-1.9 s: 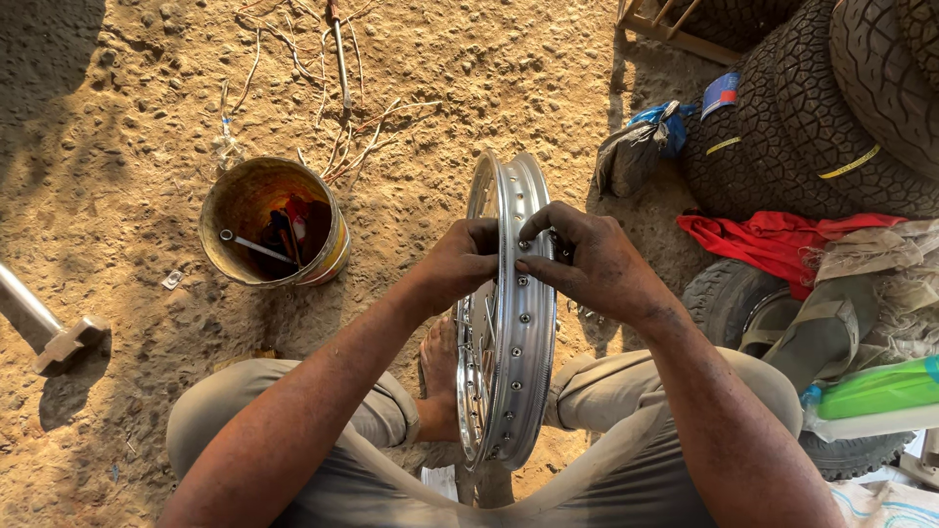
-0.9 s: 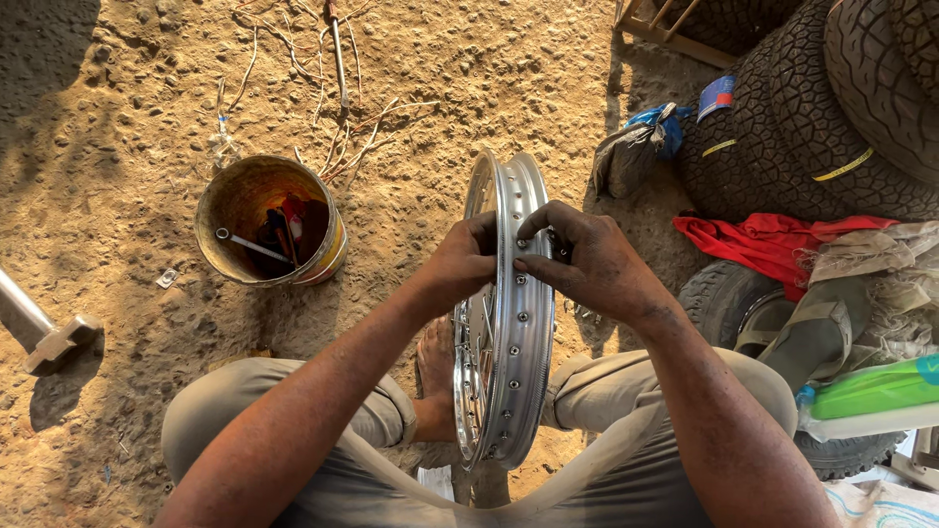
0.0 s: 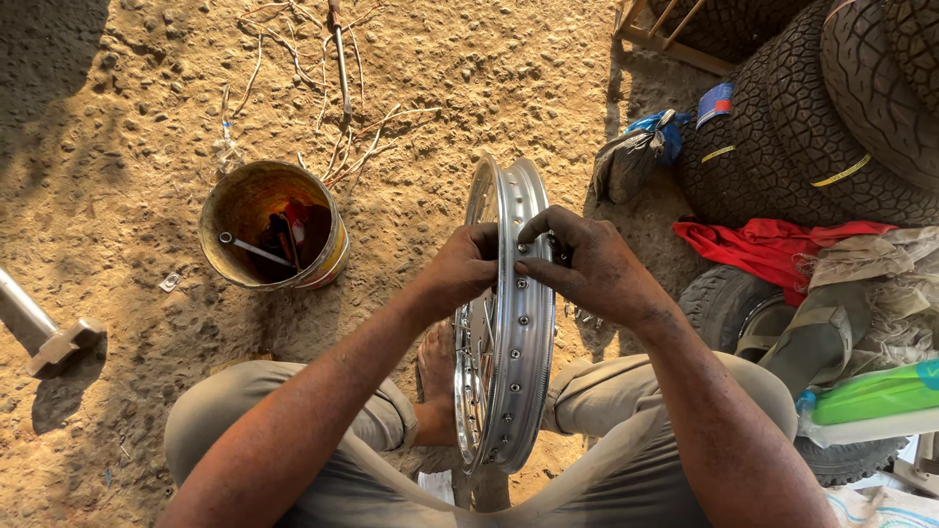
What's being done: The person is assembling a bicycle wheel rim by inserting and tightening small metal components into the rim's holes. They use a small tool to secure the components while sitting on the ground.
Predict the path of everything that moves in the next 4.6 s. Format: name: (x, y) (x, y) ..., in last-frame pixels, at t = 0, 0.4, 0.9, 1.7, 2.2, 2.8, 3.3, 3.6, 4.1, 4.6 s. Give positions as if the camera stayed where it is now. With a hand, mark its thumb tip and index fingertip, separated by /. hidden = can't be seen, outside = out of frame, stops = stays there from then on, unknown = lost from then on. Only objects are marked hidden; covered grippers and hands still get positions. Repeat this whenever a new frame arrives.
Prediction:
silver spoked wheel rim: (505, 312) (504, 313) (505, 315) (512, 316) (496, 287) (497, 317) (508, 329) (511, 338) stops
left hand: (521, 263)/(524, 252) (527, 262)/(532, 259) (524, 264)/(530, 260) (513, 304)/(526, 289) (509, 222)/(503, 224) (504, 226)/(502, 238) (512, 248)/(513, 251) (534, 261)/(527, 265) (521, 272)/(513, 272) (518, 271)/(517, 275)
right hand: (520, 266)/(528, 244) (526, 246)/(531, 238) (519, 251)/(523, 243) (588, 203)/(583, 210) (503, 399)/(510, 374) (506, 427)/(490, 405) (539, 279)/(571, 292) (529, 257)/(549, 240) (527, 265)/(540, 244) (527, 262)/(537, 242)

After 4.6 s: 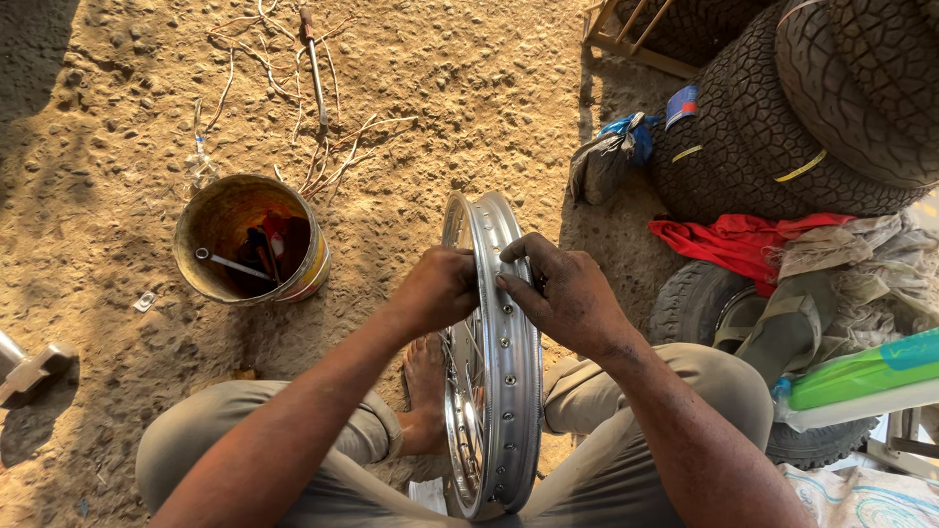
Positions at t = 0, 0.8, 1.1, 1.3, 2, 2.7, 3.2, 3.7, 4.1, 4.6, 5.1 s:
silver spoked wheel rim: (493, 355) (495, 354) (493, 353) (496, 354) (494, 348) (493, 350) (495, 348) (496, 335) stops
left hand: (495, 285)/(494, 289) (491, 290)/(487, 290) (489, 289)/(484, 291) (491, 285)/(481, 286) (490, 290)/(485, 284) (491, 284)/(485, 286) (501, 284)/(504, 285) (446, 229)/(416, 222) (488, 330)/(492, 308) (507, 285)/(503, 285) (505, 272)/(500, 279)
right hand: (501, 279)/(510, 258) (505, 279)/(510, 258) (504, 278)/(510, 259) (504, 279)/(510, 260) (506, 277)/(510, 259) (504, 276)/(507, 259) (503, 276)/(507, 261) (553, 229)/(558, 227) (562, 243)/(564, 237) (573, 285)/(567, 278) (598, 283)/(590, 281)

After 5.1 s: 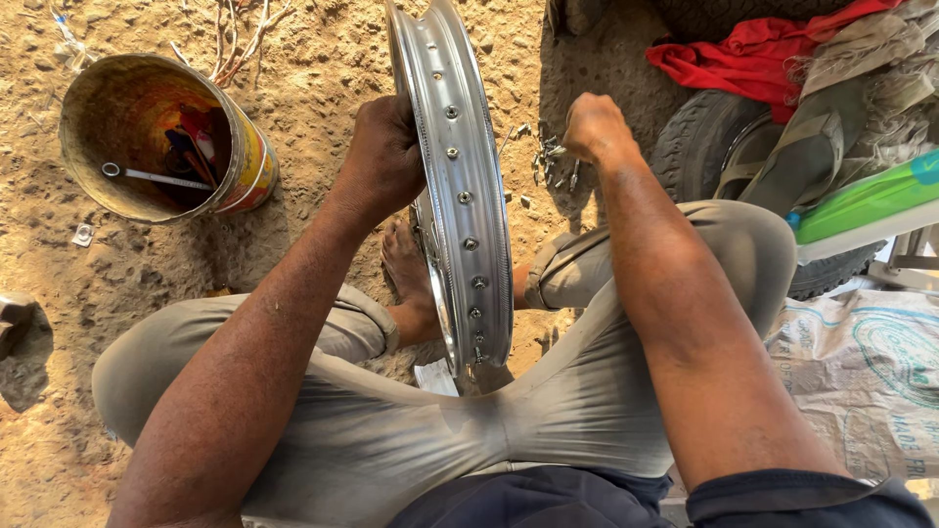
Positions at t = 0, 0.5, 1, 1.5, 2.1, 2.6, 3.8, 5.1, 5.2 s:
silver spoked wheel rim: (458, 191) (464, 204) (452, 204) (443, 205) (440, 207) (440, 207) (439, 208) (443, 192) (440, 196)
left hand: (460, 123)/(456, 135) (447, 131)/(447, 135) (447, 129)/(449, 142) (453, 135)/(450, 143) (454, 139)/(454, 143) (455, 130)/(451, 135) (458, 127)/(453, 135) (450, 172)/(465, 170) (446, 165)/(465, 165)
right hand: (582, 140)/(573, 138) (588, 262)/(593, 278) (499, 56)/(542, 70) (443, 64)/(461, 71) (439, 74)/(455, 83) (443, 82)/(457, 84) (439, 99)/(445, 90) (544, 124)/(551, 121) (532, 111)/(544, 110)

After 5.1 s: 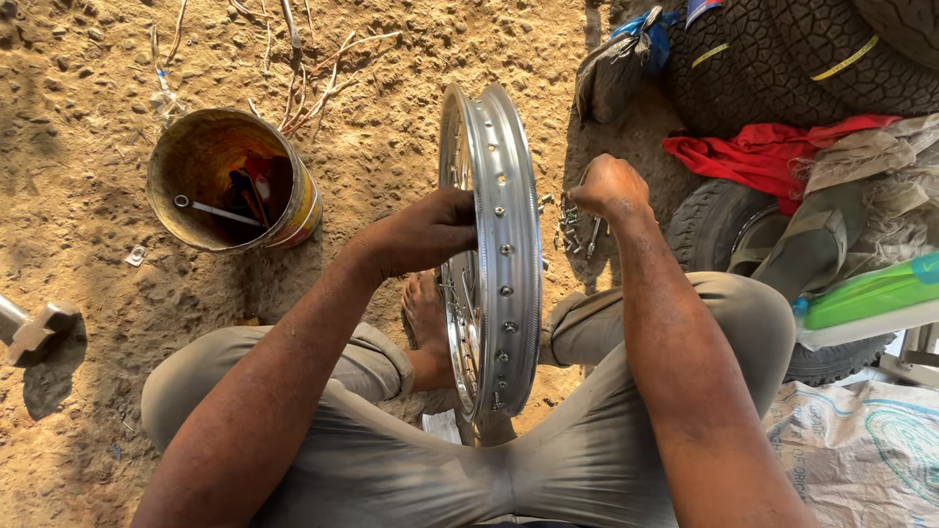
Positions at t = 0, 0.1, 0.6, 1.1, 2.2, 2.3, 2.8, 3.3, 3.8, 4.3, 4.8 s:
left hand: (497, 234)/(509, 233) (494, 228)/(509, 229) (517, 230)/(519, 209) (510, 223)/(517, 204) (504, 230)/(514, 217) (505, 229)/(516, 221) (501, 234)/(511, 217) (501, 228)/(511, 212) (502, 231)/(516, 219) (500, 226)/(508, 211) (503, 229)/(510, 225)
right hand: (577, 195)/(584, 192) (568, 184)/(579, 183) (566, 138)/(579, 130) (528, 171)/(520, 143) (521, 164)/(517, 149) (522, 163)/(516, 151) (520, 164)/(515, 152) (521, 163)/(516, 149) (520, 160)/(516, 149) (522, 161)/(516, 150) (510, 201)/(510, 182)

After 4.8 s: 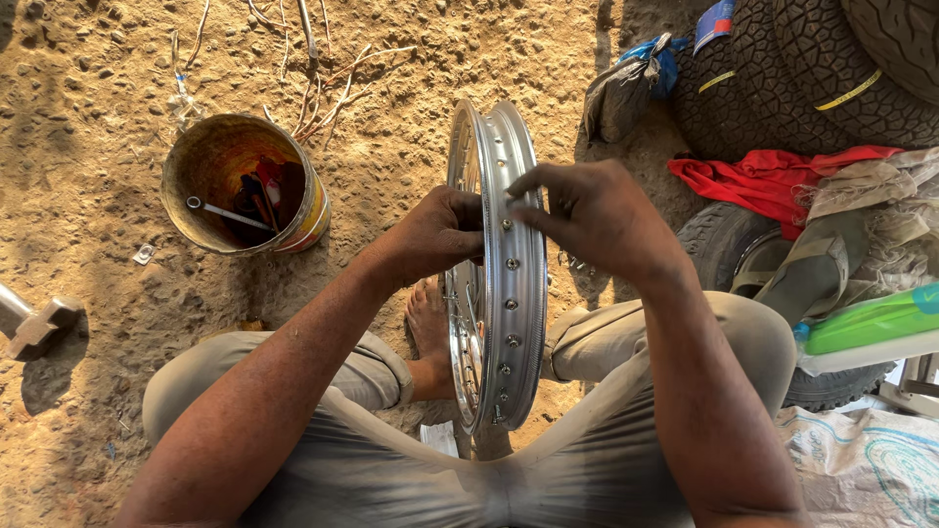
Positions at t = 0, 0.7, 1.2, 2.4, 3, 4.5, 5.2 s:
left hand: (507, 240)/(514, 237) (503, 235)/(513, 218) (487, 265)/(498, 253) (503, 202)/(512, 205) (500, 192)/(503, 182) (506, 211)/(513, 201) (506, 212)/(512, 205)
right hand: (515, 212)/(515, 194) (506, 235)/(514, 219) (572, 202)/(581, 197) (505, 353)/(487, 321) (523, 278)/(550, 285) (511, 258)/(537, 259) (507, 262)/(533, 264)

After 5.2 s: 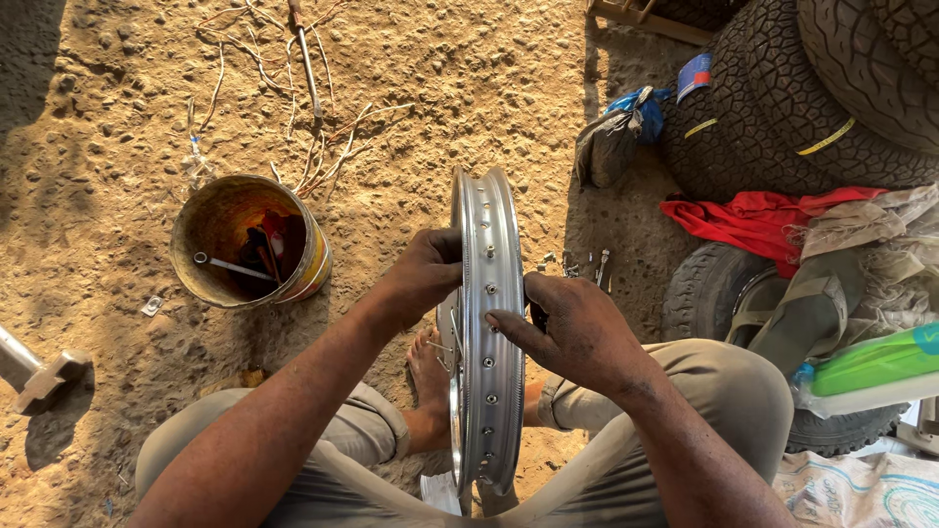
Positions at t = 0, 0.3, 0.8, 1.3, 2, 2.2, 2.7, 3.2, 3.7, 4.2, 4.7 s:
left hand: (493, 268)/(499, 260) (492, 269)/(499, 259) (496, 268)/(501, 253) (493, 271)/(500, 265) (479, 262)/(483, 248) (470, 293)/(488, 276) (483, 301)/(494, 290) (495, 299)/(494, 289) (492, 301)/(484, 287) (484, 303)/(484, 297) (450, 255)/(447, 237)
right hand: (492, 321)/(520, 319) (497, 315)/(526, 303) (489, 256)/(504, 245) (487, 263)/(489, 250) (494, 267)/(496, 256) (494, 280)/(498, 261) (569, 235)/(595, 222) (526, 252)/(549, 232) (481, 307)/(498, 288) (488, 305)/(494, 289) (492, 270)/(505, 257)

